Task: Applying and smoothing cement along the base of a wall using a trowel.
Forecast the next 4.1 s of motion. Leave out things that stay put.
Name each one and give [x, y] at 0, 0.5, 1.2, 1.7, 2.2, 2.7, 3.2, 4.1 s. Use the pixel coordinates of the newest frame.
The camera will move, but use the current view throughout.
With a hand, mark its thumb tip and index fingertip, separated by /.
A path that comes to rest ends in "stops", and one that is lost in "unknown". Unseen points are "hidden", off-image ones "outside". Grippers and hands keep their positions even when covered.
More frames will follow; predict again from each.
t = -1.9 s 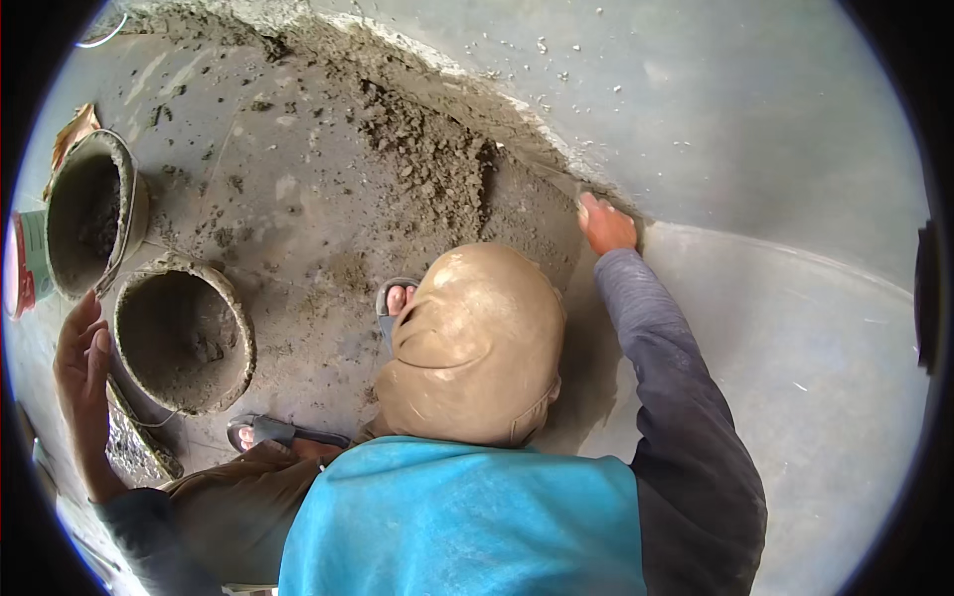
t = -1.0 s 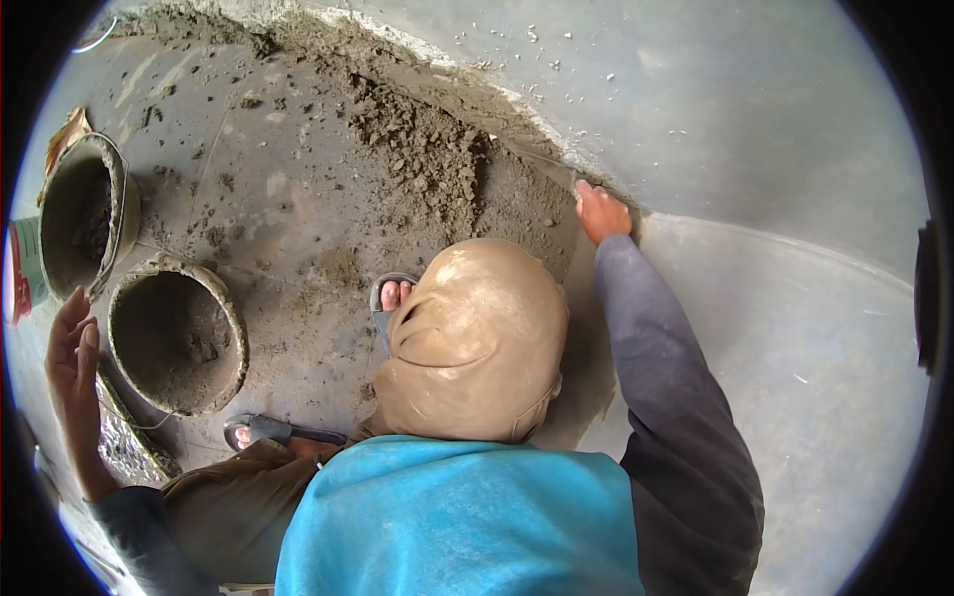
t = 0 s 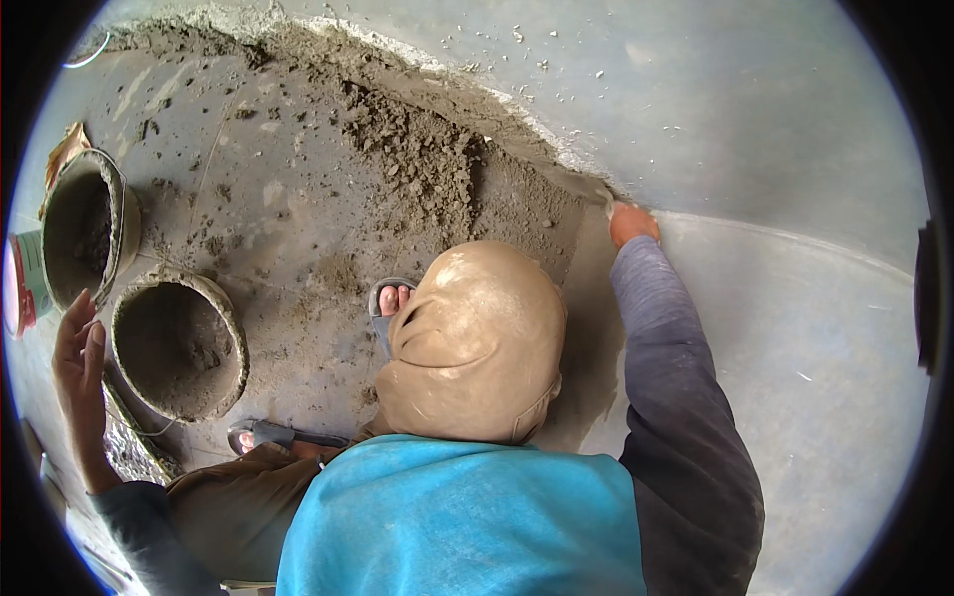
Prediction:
steel trowel with wooden handle: [590, 188] [585, 161] [630, 145] [522, 87] [502, 118] [510, 111] [537, 146] [565, 222]
left hand: [92, 328]/[83, 295] [97, 329]/[89, 293] [134, 331]/[122, 285] [105, 335]/[89, 290] [89, 384]/[66, 338] [86, 367]/[68, 325] [84, 341]/[71, 299] [87, 345]/[77, 311]
right hand: [614, 217]/[617, 210] [607, 207]/[613, 189] [623, 199]/[632, 188] [533, 147]/[549, 138] [530, 151]/[542, 139] [546, 153]/[553, 142] [567, 173]/[574, 169] [526, 236]/[538, 241]

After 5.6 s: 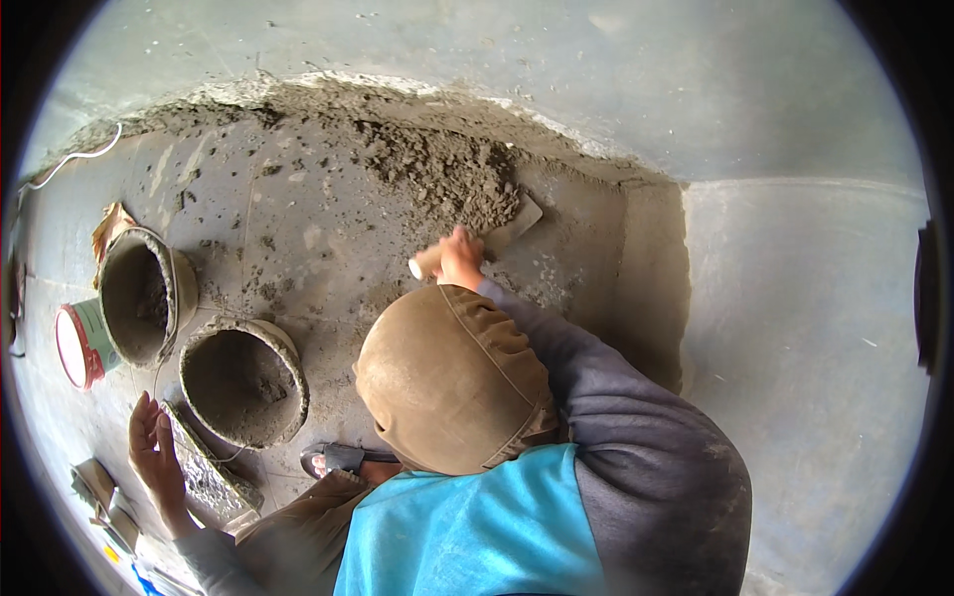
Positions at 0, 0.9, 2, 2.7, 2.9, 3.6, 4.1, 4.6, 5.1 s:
steel trowel with wooden handle: [507, 228] [364, 231] hidden [444, 172] [410, 185] [556, 229] [511, 189] [535, 193] [515, 143]
left hand: [157, 416]/[143, 394] [127, 463]/[110, 442] [139, 428]/[128, 407] [177, 405]/[185, 409] [186, 393]/[201, 397] [180, 395]/[195, 388] [175, 397]/[191, 393] [177, 393]/[192, 389] [180, 390]/[198, 388]
right hand: [430, 257]/[445, 237] [384, 263]/[386, 258] [514, 286]/[512, 277] [470, 183]/[479, 170] [440, 195]/[446, 177] [524, 268]/[528, 265] [466, 204]/[475, 210] [499, 201]/[497, 209] [550, 188]/[547, 159]

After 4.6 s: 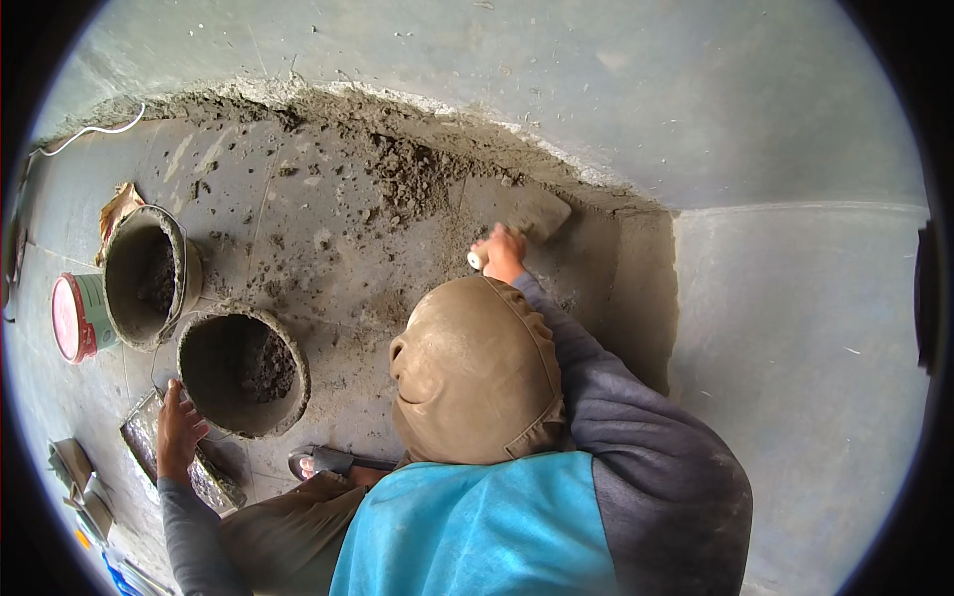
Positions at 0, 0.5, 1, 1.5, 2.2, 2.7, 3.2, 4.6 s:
steel trowel with wooden handle: [532, 216] [517, 167] [563, 172] [595, 197] [563, 176] [551, 138] [467, 112] [412, 241]
right hand: [497, 222]/[495, 230] [547, 211]/[546, 183] [611, 207]/[603, 184] [629, 224]/[625, 202] [596, 207]/[592, 182] [583, 190]/[585, 159] [505, 170]/[504, 139] [454, 251]/[452, 248]

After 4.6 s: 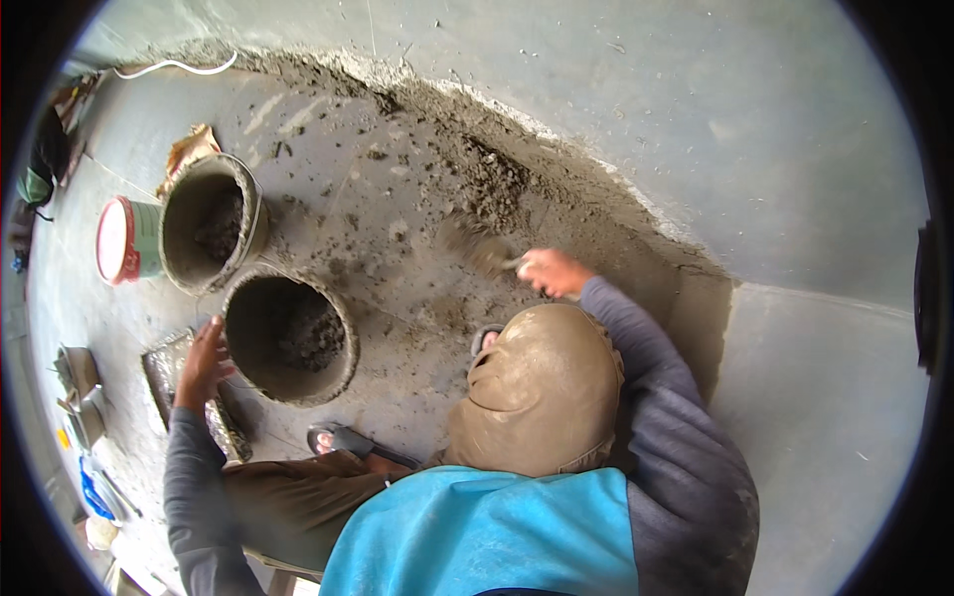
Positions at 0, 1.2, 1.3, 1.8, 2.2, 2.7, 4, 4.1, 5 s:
steel trowel with wooden handle: [484, 253] [458, 280] [443, 338] [616, 329] [579, 340] [624, 343] [525, 509] [542, 479] [560, 387]
cement-caked bucket with wire handle: [289, 335] [291, 336] [291, 336] [276, 341] [281, 343] [318, 316] [272, 291] [268, 293] [297, 309]
left hand: [215, 317]/[222, 320] [210, 320]/[228, 322] [207, 319]/[221, 320] [200, 324]/[215, 328] [194, 326]/[215, 331] [227, 284]/[240, 290] [227, 291]/[214, 274] [218, 294]/[203, 273] [226, 287]/[243, 292]
right hand: [523, 272]/[521, 269] [511, 298]/[507, 278] [511, 348]/[500, 333] [588, 376]/[604, 368] [543, 375]/[559, 374] [566, 376]/[582, 377] [501, 500]/[500, 504] [515, 473]/[514, 475] [488, 413]/[506, 404]

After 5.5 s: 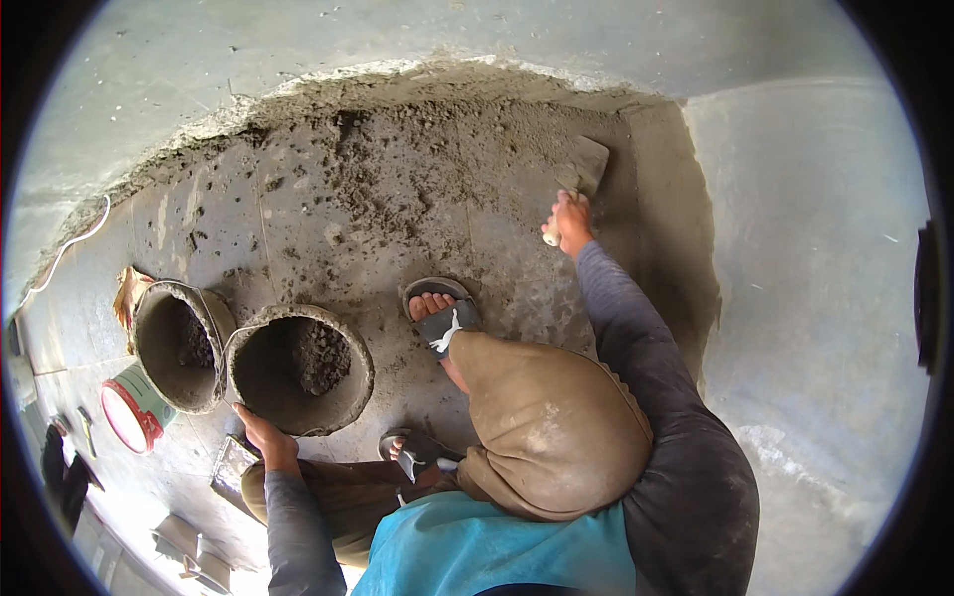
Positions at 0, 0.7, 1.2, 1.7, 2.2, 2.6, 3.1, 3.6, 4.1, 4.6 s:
steel trowel with wooden handle: [584, 170] [519, 140] [522, 148] [473, 140] [525, 223] [411, 84] [478, 329] [428, 206] [390, 209] [376, 115]
cement-caked bucket with wire handle: [300, 371] [305, 391] [310, 388] [307, 389] [311, 380] [297, 395] stops
left hand: [234, 402]/[255, 392] [248, 438]/[267, 423] [252, 429]/[272, 418] [250, 428]/[269, 416] [252, 424]/[269, 409] [216, 407]/[183, 421] [160, 403]/[143, 401] [163, 403]/[149, 394] [162, 407]/[155, 400] [186, 465]/[180, 467]
right hand: [560, 189]/[564, 195] [484, 156]/[491, 163] [487, 177]/[499, 177] [449, 185]/[463, 178] [499, 272]/[514, 250] [474, 168]/[480, 126] [527, 291]/[511, 281] [479, 200]/[469, 185] [440, 193]/[438, 177] [406, 115]/[411, 103]

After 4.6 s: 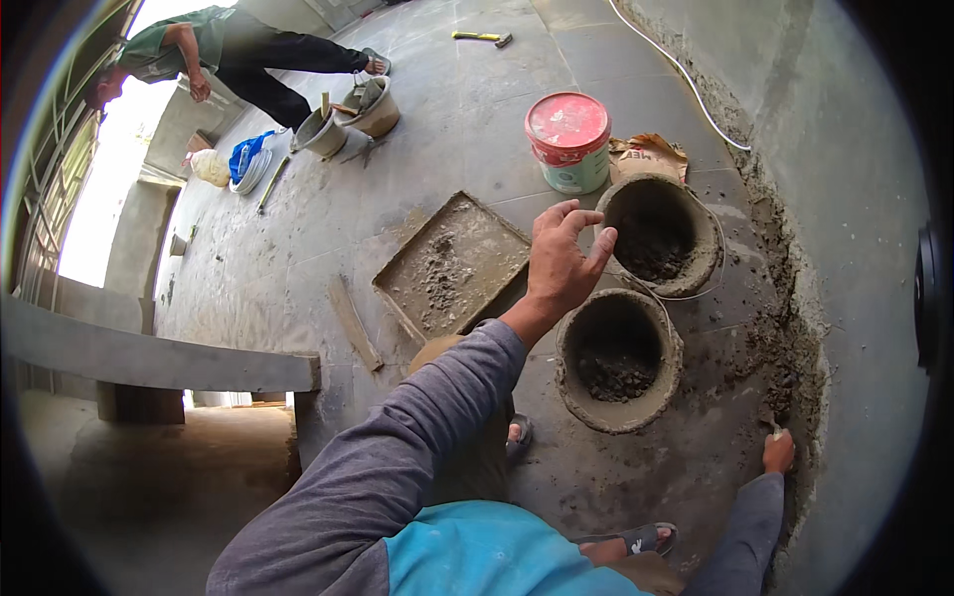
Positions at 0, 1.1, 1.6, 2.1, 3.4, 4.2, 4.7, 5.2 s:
steel trowel with wooden handle: [775, 410] [690, 367] [675, 368] [686, 374] [662, 405] [772, 368] [710, 368] [747, 371]
cement-caked bucket with wire handle: [619, 361] [619, 361] [619, 361] [619, 361] [589, 353] [594, 365] [615, 368] [601, 363]
left hand: [610, 236]/[595, 217] [664, 228]/[647, 220] [668, 254]/[650, 242] [498, 136]/[439, 144] [562, 270]/[535, 290] [552, 292]/[557, 310] [565, 299]/[567, 320] [592, 248]/[561, 233]
right hand: [773, 435]/[780, 436] [712, 421]/[726, 398] [705, 425]/[709, 398] [709, 444]/[720, 412] [694, 439]/[697, 429] [768, 410]/[777, 411] [729, 423]/[745, 398] [732, 403]/[731, 408]

